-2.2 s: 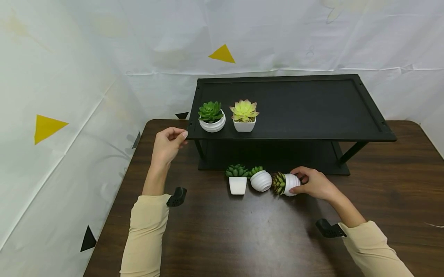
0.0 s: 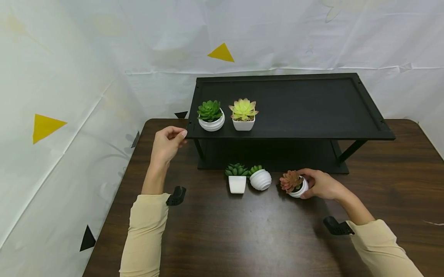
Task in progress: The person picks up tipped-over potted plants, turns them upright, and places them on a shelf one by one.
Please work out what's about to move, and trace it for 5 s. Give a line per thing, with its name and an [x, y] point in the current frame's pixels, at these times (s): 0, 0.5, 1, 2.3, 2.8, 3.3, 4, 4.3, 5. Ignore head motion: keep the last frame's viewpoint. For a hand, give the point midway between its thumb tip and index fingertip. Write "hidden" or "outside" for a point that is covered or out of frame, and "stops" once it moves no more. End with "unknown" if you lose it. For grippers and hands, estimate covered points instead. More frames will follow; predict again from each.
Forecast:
reddish succulent in round white pot: [294, 185] [295, 183] [297, 185] [298, 186] [300, 181] [302, 176] [304, 167] [303, 163] [298, 147]
right hand: [296, 183] [296, 184] [296, 184] [296, 186] [298, 182] [300, 178] [301, 170] [300, 166] [296, 152]

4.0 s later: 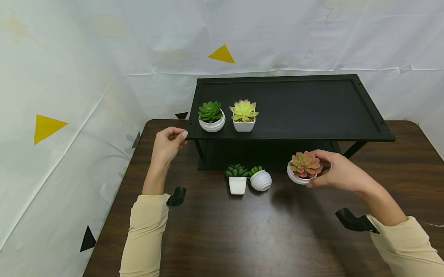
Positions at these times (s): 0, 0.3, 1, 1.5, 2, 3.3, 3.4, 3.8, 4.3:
reddish succulent in round white pot: [304, 168] [303, 164] [298, 148] [293, 137] [287, 131] [278, 118] [277, 118] stops
right hand: [301, 171] [301, 167] [296, 153] [291, 142] [286, 137] [278, 124] [277, 123] [275, 121] [276, 120]

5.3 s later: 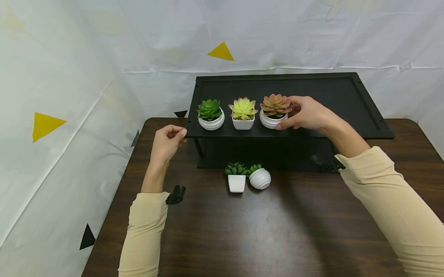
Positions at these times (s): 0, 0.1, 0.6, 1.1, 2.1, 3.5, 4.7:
right hand: [276, 115] [276, 116] [282, 116] [286, 119] [290, 133] [276, 163] [265, 172]

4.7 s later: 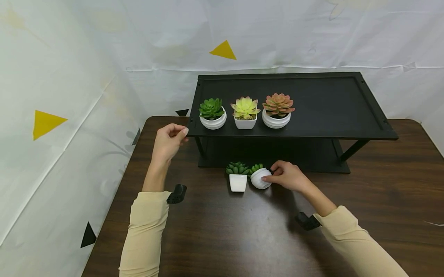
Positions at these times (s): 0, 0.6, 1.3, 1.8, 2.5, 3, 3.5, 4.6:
green succulent in round white pot: [261, 177] [261, 177] [261, 178] [262, 180] [265, 183] [268, 186] stops
right hand: [267, 172] [263, 172] [263, 175] [265, 177] [269, 182] [270, 185] stops

